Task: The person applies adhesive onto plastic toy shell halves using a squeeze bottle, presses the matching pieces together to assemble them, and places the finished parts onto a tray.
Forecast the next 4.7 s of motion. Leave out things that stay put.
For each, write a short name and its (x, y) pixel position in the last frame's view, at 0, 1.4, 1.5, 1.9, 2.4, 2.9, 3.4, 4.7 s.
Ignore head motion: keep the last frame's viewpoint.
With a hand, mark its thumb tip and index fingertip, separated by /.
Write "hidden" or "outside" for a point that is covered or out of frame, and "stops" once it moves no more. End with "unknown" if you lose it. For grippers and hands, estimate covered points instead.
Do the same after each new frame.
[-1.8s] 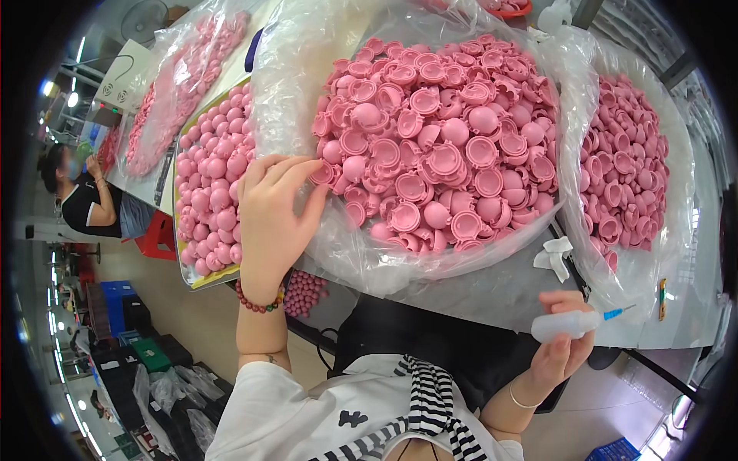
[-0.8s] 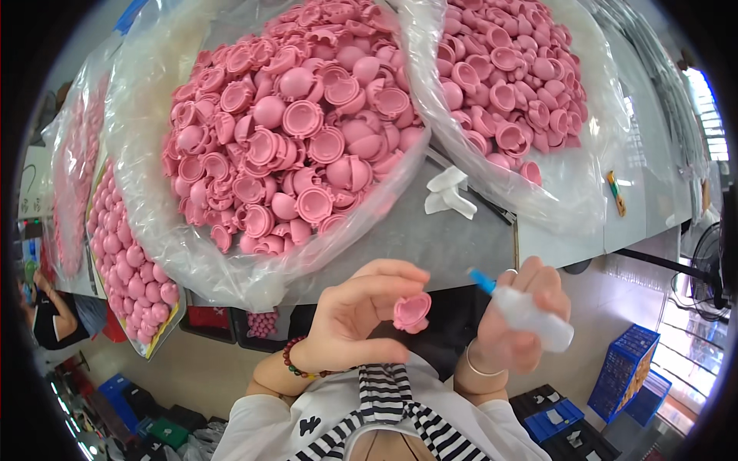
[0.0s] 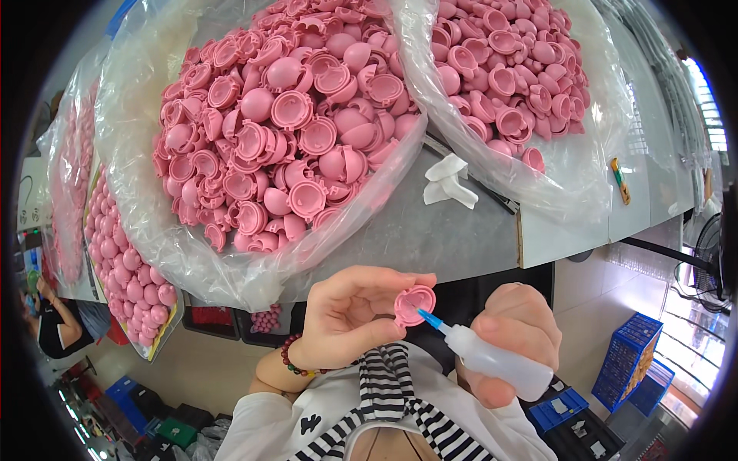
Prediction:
squeeze glue bottle with blue nozzle: (496, 361) (626, 200) (629, 199) (629, 199) (629, 199) (629, 199) (629, 199) (614, 252)
pink rimmed shell half: (414, 305) (401, 301) (406, 303) (404, 307) (399, 289) (422, 299) (418, 298) (253, 348)
pink domed shell half: (533, 160) (533, 160) (533, 160) (523, 146) (454, 242) (434, 296) (428, 299) (261, 349)
left hand: (397, 332)/(406, 279) (400, 335)/(399, 282) (400, 336)/(400, 283) (396, 340)/(397, 286) (394, 324)/(391, 271) (416, 312)/(421, 275) (431, 320)/(435, 272) (213, 374)/(277, 334)
right hand: (472, 415)/(480, 322) (628, 203)/(653, 210) (578, 177)/(602, 162) (522, 169)/(528, 140) (468, 257)/(467, 226) (433, 296)/(440, 274) (431, 309)/(440, 300) (619, 269)/(614, 223)

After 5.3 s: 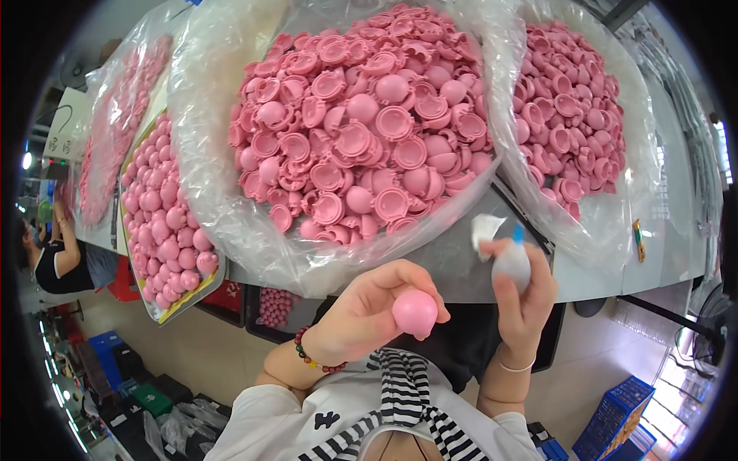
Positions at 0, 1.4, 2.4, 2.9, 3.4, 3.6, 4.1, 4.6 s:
squeeze glue bottle with blue nozzle: (512, 265) (539, 252) (548, 325) (578, 339) (564, 338) (588, 346) (559, 367) (565, 358)
pink rimmed shell half: (413, 312) (259, 281) hidden hidden hidden hidden hidden hidden
pink domed shell half: (417, 315) (263, 284) hidden hidden hidden hidden hidden hidden
pink rimmed shell half: hidden hidden (292, 223) (290, 218) (479, 331) (484, 315) (476, 318) (475, 318)
crumpled white tissue: (485, 233) (496, 206) stops
left hand: (381, 328)/(429, 292) (267, 271)/(236, 247) (293, 230)/(288, 222) (290, 232)/(287, 229) (466, 348)/(491, 306) (467, 346)/(490, 292) (457, 341)/(476, 297) (458, 343)/(478, 298)
right hand: (496, 283)/(505, 252) (531, 260)/(537, 228) (526, 338)/(532, 309) (557, 354)/(547, 320) (527, 354)/(543, 315) (560, 377)/(576, 328) (506, 415)/(526, 347) (521, 411)/(535, 334)

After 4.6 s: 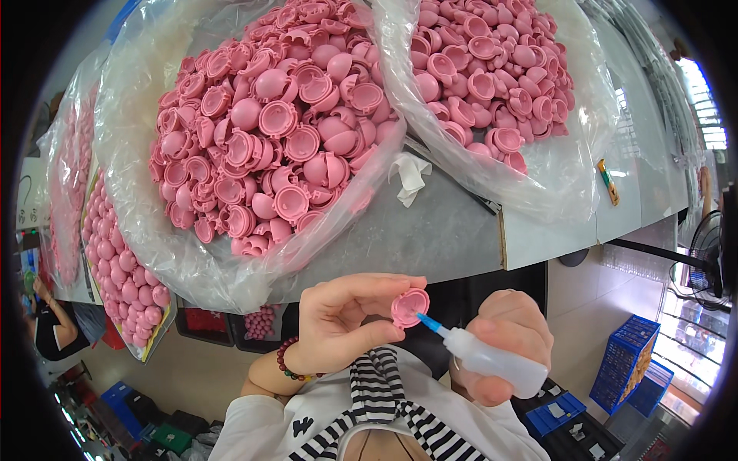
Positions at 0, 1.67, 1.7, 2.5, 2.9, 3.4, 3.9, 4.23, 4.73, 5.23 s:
squeeze glue bottle with blue nozzle: (494, 361) (604, 192) (604, 192) (604, 192) (604, 192) (604, 192) (602, 203) (602, 207) (623, 240) (562, 264)
pink rimmed shell half: (409, 307) (379, 320) (380, 318) (400, 302) (408, 307) (403, 307) (366, 303) (368, 317) (344, 347) (99, 253)
pink domed shell half: (515, 163) (549, 205) (526, 229) (411, 300) (420, 303) (412, 305) (369, 306) (369, 319) (344, 349) (104, 253)
left hand: (398, 335)/(406, 284) (370, 349)/(379, 300) (368, 348)/(377, 298) (398, 318)/(398, 274) (407, 322)/(407, 283) (415, 330)/(416, 280) (321, 321)/(401, 270) (339, 342)/(399, 297) (329, 382)/(363, 337) (102, 246)/(89, 236)
right hand: (470, 412)/(475, 319) (522, 206)/(529, 190) (503, 228)/(510, 215) (422, 302)/(423, 278) (422, 307)/(429, 284) (435, 316)/(439, 311) (596, 211)/(614, 195) (599, 205)/(611, 194) (617, 272)/(615, 253) (559, 281)/(561, 237)

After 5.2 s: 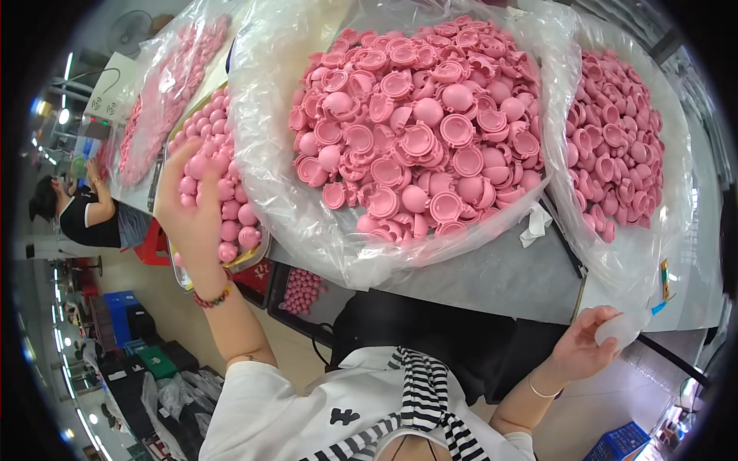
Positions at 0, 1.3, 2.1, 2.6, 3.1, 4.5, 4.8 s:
squeeze glue bottle with blue nozzle: (620, 330) (592, 331) (601, 350) (593, 337) (594, 375) (585, 378) (666, 303)
pink rimmed shell half: (334, 195) hidden (478, 326) (465, 308) (508, 328) (504, 319) (503, 324)
right hand: (608, 346)/(620, 312) (571, 335)/(573, 291) (580, 357)/(584, 311) (578, 349)/(580, 303) (566, 431)/(569, 351) (568, 416)/(584, 354) (657, 301)/(672, 306)

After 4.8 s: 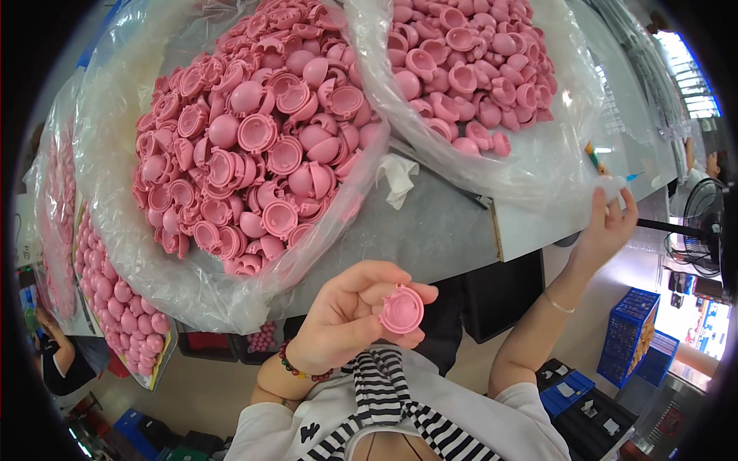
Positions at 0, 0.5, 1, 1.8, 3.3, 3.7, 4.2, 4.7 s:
squeeze glue bottle with blue nozzle: (609, 188) (599, 175) (599, 175) (599, 175) (599, 175) (599, 175) (599, 175) (626, 201)
pink rimmed shell half: (401, 310) (408, 320) (333, 279) (344, 285) (360, 312) (344, 330) (325, 350) (403, 318)
pink domed shell half: (500, 143) (502, 139) (430, 240) (382, 304) (362, 315) (345, 332) (324, 352) (408, 319)
left hand: (375, 331)/(398, 275) (398, 349)/(401, 298) (333, 303)/(318, 245) (352, 301)/(342, 265) (356, 312)/(338, 272) (273, 324)/(295, 312) (312, 375)/(328, 330) (403, 345)/(410, 294)
right hand: (596, 189)/(617, 186) (510, 149)/(516, 126) (428, 262)/(431, 244) (390, 321)/(401, 292) (407, 327)/(413, 307) (560, 209)/(613, 206) (596, 208)/(624, 200) (619, 186)/(613, 171)

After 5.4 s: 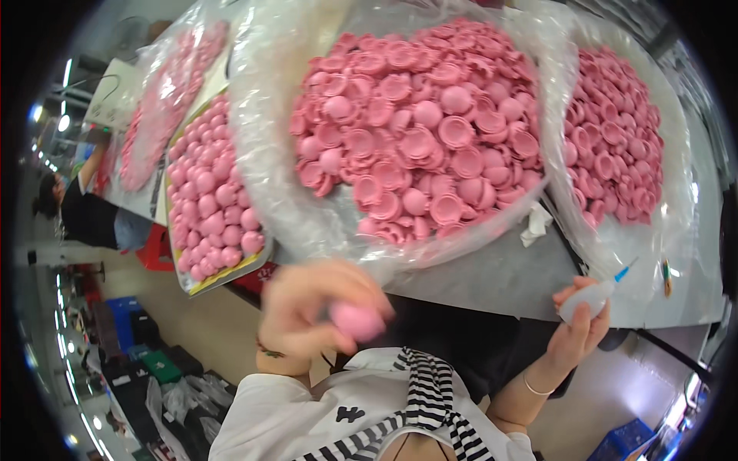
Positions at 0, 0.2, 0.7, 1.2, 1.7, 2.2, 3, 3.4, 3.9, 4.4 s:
squeeze glue bottle with blue nozzle: (587, 302) (589, 304) (584, 300) (516, 340) (523, 328) (580, 390) (561, 374) (565, 369) (553, 378) (667, 283)
pink rimmed shell half: (355, 319) (214, 190) hidden hidden hidden hidden hidden hidden hidden hidden
pink domed shell half: (361, 322) (219, 192) hidden hidden hidden hidden hidden hidden hidden hidden
pink rimmed shell half: hidden hidden (324, 176) (373, 217) (434, 270) (495, 323) (502, 324) (499, 322) (497, 313) (501, 312)
left hand: (345, 325)/(353, 277) (225, 197)/(213, 178) (318, 186)/(313, 176) (382, 280)/(359, 218) (431, 294)/(429, 227) (479, 344)/(492, 295) (480, 344)/(506, 303) (479, 345)/(503, 303) (480, 335)/(496, 290) (488, 335)/(500, 288)
right hand: (585, 304)/(580, 279) (586, 308)/(583, 282) (569, 304)/(574, 281) (514, 376)/(519, 327) (515, 360)/(518, 327) (551, 410)/(566, 351) (540, 422)/(553, 344) (545, 408)/(554, 338) (538, 405)/(545, 354) (658, 285)/(671, 283)

